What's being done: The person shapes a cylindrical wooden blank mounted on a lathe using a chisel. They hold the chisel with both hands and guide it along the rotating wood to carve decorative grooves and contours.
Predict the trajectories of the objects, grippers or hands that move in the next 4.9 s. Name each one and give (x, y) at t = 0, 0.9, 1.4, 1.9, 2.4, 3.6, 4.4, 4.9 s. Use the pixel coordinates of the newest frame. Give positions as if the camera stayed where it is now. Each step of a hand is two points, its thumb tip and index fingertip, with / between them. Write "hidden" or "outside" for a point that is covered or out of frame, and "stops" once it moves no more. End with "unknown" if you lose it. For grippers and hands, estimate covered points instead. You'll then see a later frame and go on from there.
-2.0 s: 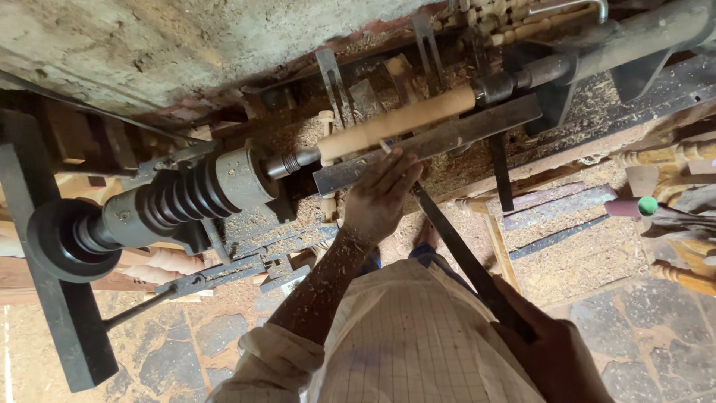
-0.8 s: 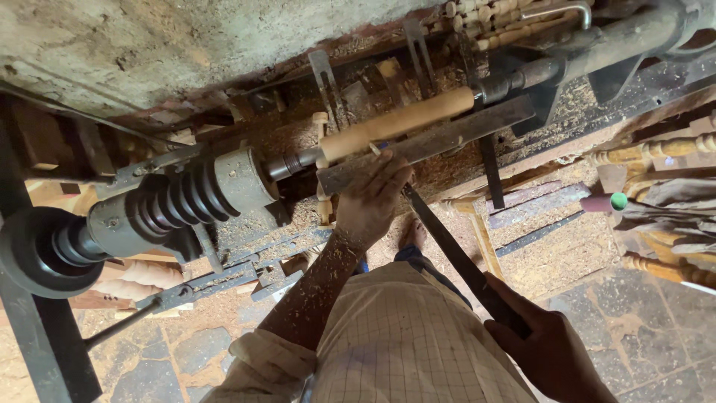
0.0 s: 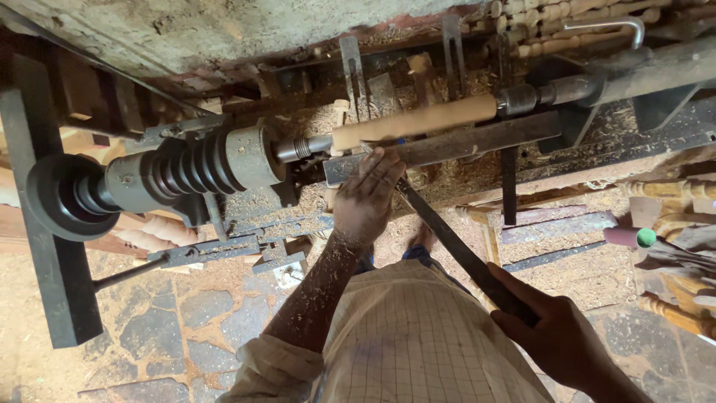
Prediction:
long dark woodturning chisel: (445, 232) (439, 219) (442, 232) (458, 250) (472, 253) (466, 232) (460, 216) (453, 213)
left hand: (391, 170)/(400, 165) (379, 171)/(386, 158) (390, 166)/(400, 158) (425, 167)/(434, 164) (449, 176)/(467, 171) (407, 168)/(416, 160) (383, 169)/(393, 155) (377, 172)/(380, 155)
right hand: (491, 314)/(495, 261) (493, 289)/(491, 239) (473, 301)/(483, 255) (478, 339)/(499, 296) (473, 341)/(506, 304) (510, 313)/(518, 265) (519, 281)/(513, 230) (512, 271)/(500, 220)

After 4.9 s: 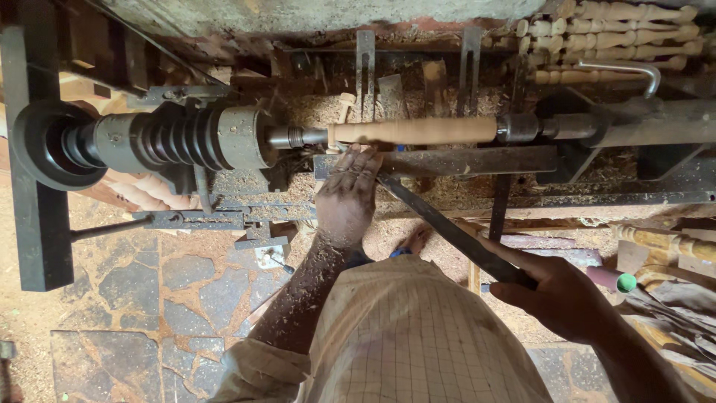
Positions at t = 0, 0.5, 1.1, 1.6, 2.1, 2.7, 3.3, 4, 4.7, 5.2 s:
long dark woodturning chisel: (440, 223) (431, 216) (453, 239) (448, 262) (457, 261) (463, 266) (467, 252) (447, 267) (473, 271) (492, 271)
left hand: (371, 170)/(377, 153) (365, 165)/(369, 150) (398, 162)/(416, 156) (435, 177)/(447, 170) (454, 186)/(478, 178) (448, 188)/(462, 185) (425, 173)/(429, 168) (426, 186)/(434, 177) (467, 186)/(494, 177) (476, 198)/(498, 191)
right hand: (486, 289)/(485, 237) (476, 278)/(476, 233) (485, 318)/(502, 277) (448, 348)/(480, 316) (437, 348)/(475, 327) (457, 357)/(491, 331) (494, 330)/(514, 296) (454, 353)/(483, 320) (453, 352)/(490, 334) (481, 360)/(515, 335)

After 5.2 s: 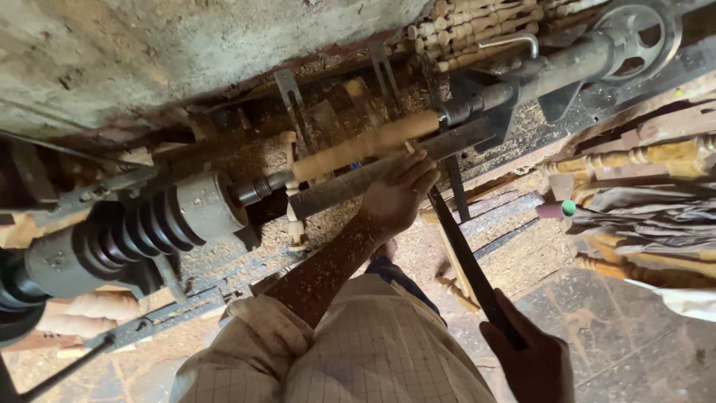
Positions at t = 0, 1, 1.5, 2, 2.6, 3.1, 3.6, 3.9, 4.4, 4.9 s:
long dark woodturning chisel: (461, 245) (437, 220) (450, 235) (445, 252) (439, 245) (475, 252) (439, 260) (433, 257) (429, 252) (455, 245)
left hand: (422, 189)/(437, 177) (372, 186)/(368, 171) (414, 191)/(416, 167) (425, 192)/(437, 168) (441, 174)/(451, 156) (439, 195)/(445, 171) (422, 189)/(439, 167) (432, 184)/(446, 163) (434, 181)/(448, 161) (455, 174)/(463, 157)
right hand: (484, 326)/(501, 291) (493, 268)/(486, 231) (487, 308)/(496, 274) (450, 329)/(473, 301) (426, 325)/(457, 296) (489, 334)/(489, 307) (433, 343)/(459, 315) (418, 339)/(453, 307) (408, 334)/(442, 306) (448, 334)/(480, 294)

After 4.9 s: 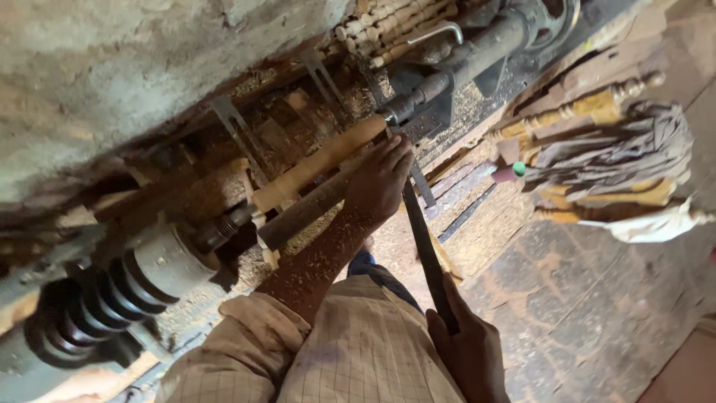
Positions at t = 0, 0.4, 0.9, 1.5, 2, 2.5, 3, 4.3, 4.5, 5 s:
long dark woodturning chisel: (421, 233) (447, 222) (434, 213) (426, 238) (424, 239) (414, 224) (417, 252) (407, 224) (417, 219) (439, 221)
left hand: (406, 167)/(410, 149) (403, 171)/(410, 155) (383, 168)/(382, 159) (380, 177)/(385, 163) (367, 190)/(371, 178) (348, 196)/(343, 181) (357, 203)/(360, 180) (334, 199)/(329, 183) (340, 191)/(340, 176) (367, 174)/(371, 163)
right hand: (431, 317)/(452, 273) (483, 295)/(492, 255) (490, 272)/(488, 235) (470, 313)/(472, 273) (479, 305)/(476, 268) (483, 269)/(467, 235) (471, 318)/(470, 280) (479, 264)/(464, 233) (485, 256)/(471, 228) (506, 274)/(494, 241)

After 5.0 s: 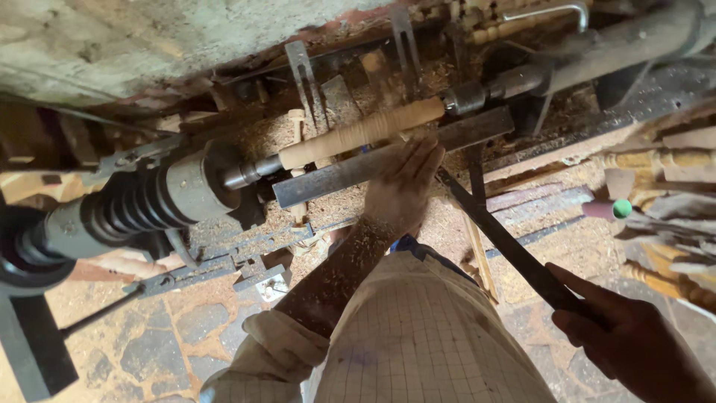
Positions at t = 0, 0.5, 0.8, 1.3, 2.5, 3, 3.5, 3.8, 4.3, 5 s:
long dark woodturning chisel: (496, 234) (474, 250) (474, 243) (494, 235) (434, 204) (508, 184) (531, 198) (510, 227) (471, 248) (491, 246)
left hand: (430, 159)/(439, 148) (448, 167)/(470, 152) (463, 176)/(481, 153) (449, 163)/(460, 153) (346, 163)/(350, 151) (407, 148)/(414, 129) (451, 146)/(458, 132) (457, 151)/(464, 142) (464, 166)/(478, 146) (462, 160)/(474, 152)
right hand: (556, 321)/(559, 279) (487, 350)/(511, 314) (466, 344)/(501, 309) (543, 342)/(557, 296) (506, 257)/(490, 212) (595, 230)/(571, 196) (614, 271)/(606, 231) (558, 310)/(567, 275) (465, 334)/(495, 306) (508, 338)/(530, 297)

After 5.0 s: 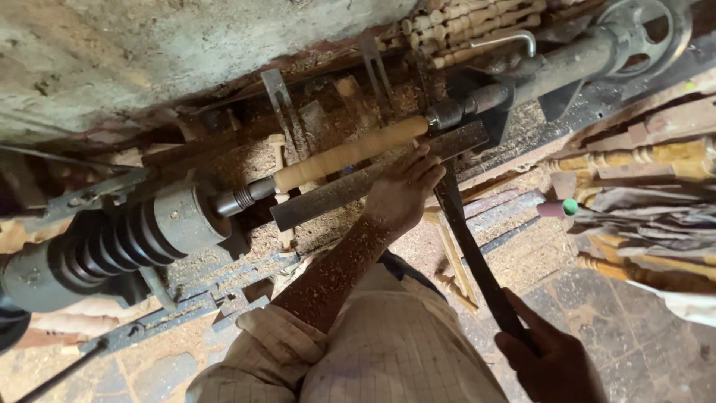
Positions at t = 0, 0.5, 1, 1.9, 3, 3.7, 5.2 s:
long dark woodturning chisel: (470, 251) (487, 218) (464, 202) (420, 199) (505, 225) (455, 255) (450, 263)
left hand: (434, 174)/(444, 166) (418, 171)/(421, 158) (376, 176)/(373, 165) (330, 190)/(325, 180) (428, 174)/(433, 161) (402, 186)/(408, 177) (401, 195)/(405, 178)
right hand: (498, 336)/(510, 295) (553, 278)/(541, 244) (538, 235)/(516, 208) (492, 216)/(466, 192) (568, 287)/(558, 253) (494, 334)/(499, 294) (485, 354)/(499, 307)

